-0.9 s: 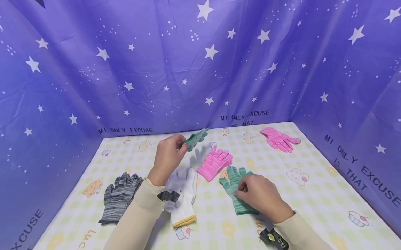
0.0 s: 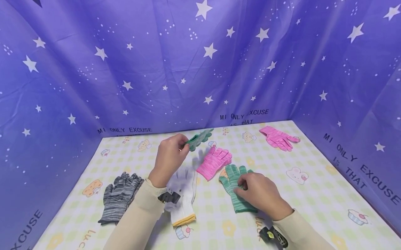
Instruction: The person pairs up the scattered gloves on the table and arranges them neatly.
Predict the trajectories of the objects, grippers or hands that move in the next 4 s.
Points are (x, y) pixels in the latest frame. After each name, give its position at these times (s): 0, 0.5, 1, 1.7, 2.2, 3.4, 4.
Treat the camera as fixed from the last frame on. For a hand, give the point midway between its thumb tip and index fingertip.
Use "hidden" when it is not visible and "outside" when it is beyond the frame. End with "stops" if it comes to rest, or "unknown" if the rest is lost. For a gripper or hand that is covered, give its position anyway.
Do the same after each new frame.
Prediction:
green knit glove: (199, 140) (202, 141) (206, 143) (213, 148) (217, 149) (230, 160) (233, 163)
left hand: (192, 144) (196, 145) (199, 147) (203, 150) (207, 152) (218, 158) (223, 162)
right hand: (243, 189) (248, 181) (250, 177) (250, 176) (249, 177) (249, 170) (251, 166)

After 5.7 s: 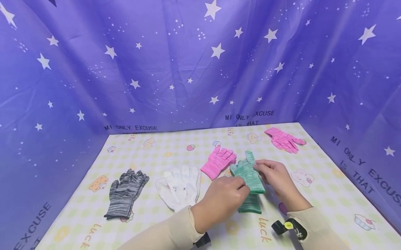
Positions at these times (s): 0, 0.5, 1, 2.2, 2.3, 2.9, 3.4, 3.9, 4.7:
green knit glove: (249, 175) (250, 179) (247, 180) (245, 184) stops
left hand: (250, 190) (252, 200) (252, 203) (248, 208) (248, 208) (246, 214) (248, 210) (250, 209) (256, 211)
right hand: (260, 165) (261, 166) (261, 169) (264, 176) (264, 176) (266, 181) (265, 176) (253, 179) (254, 179)

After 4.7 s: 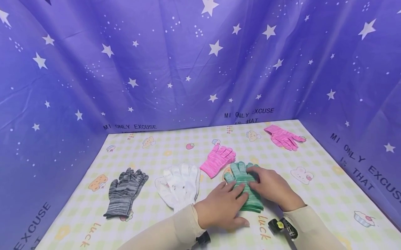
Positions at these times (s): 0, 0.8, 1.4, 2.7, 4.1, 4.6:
green knit glove: (244, 184) (242, 185) (238, 188) (232, 191) stops
left hand: (255, 209) (252, 212) (248, 218) (241, 221) (242, 218) (249, 220)
right hand: (254, 177) (255, 185) (251, 188) (244, 192) (244, 183) (240, 172)

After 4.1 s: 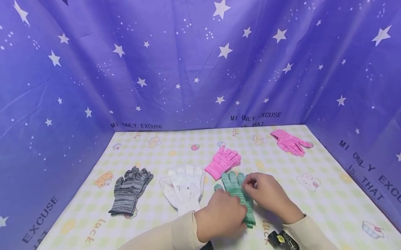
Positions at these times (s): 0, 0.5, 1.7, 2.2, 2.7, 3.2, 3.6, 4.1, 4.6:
pink knit glove: (223, 162) (223, 162) (221, 162) (221, 161) (226, 160) (232, 160) (238, 161) (247, 162) (253, 164)
left hand: (246, 222) (253, 224) (252, 223) (251, 224) (252, 223) (251, 223) (251, 223) (252, 225) (254, 225)
right hand: (249, 187) (245, 176) (238, 168) (240, 165) (245, 163) (252, 165) (259, 167) (266, 170) (272, 173)

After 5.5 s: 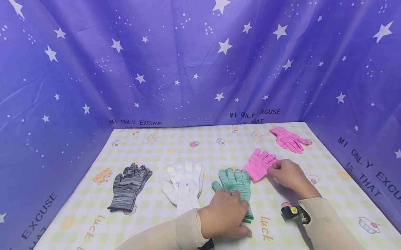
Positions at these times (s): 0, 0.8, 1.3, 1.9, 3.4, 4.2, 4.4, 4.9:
green knit glove: (236, 189) (234, 187) (234, 186) (233, 186) (231, 181) (235, 179) stops
pink knit glove: (259, 165) (265, 169) (270, 171) (275, 173) (277, 173) (282, 174) (283, 174) (288, 174)
left hand: (253, 221) (251, 217) (249, 219) (250, 217) (249, 210) stops
right hand: (278, 174) (284, 175) (291, 177) (295, 176) (298, 181) (302, 176) (303, 175) (306, 172)

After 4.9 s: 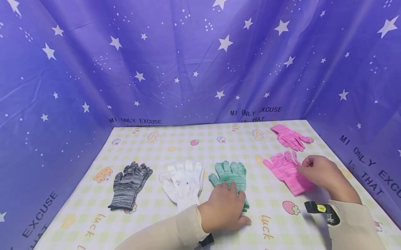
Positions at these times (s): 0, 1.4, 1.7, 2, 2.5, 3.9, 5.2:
pink knit glove: (289, 173) (291, 173) (295, 173) (295, 173) (289, 174) (270, 179) (269, 181)
left hand: (251, 208) (249, 209) (254, 207) (262, 200) (269, 192) (245, 186) (277, 215)
right hand: (307, 171) (308, 170) (311, 169) (313, 169) (302, 172) (281, 182) (280, 192)

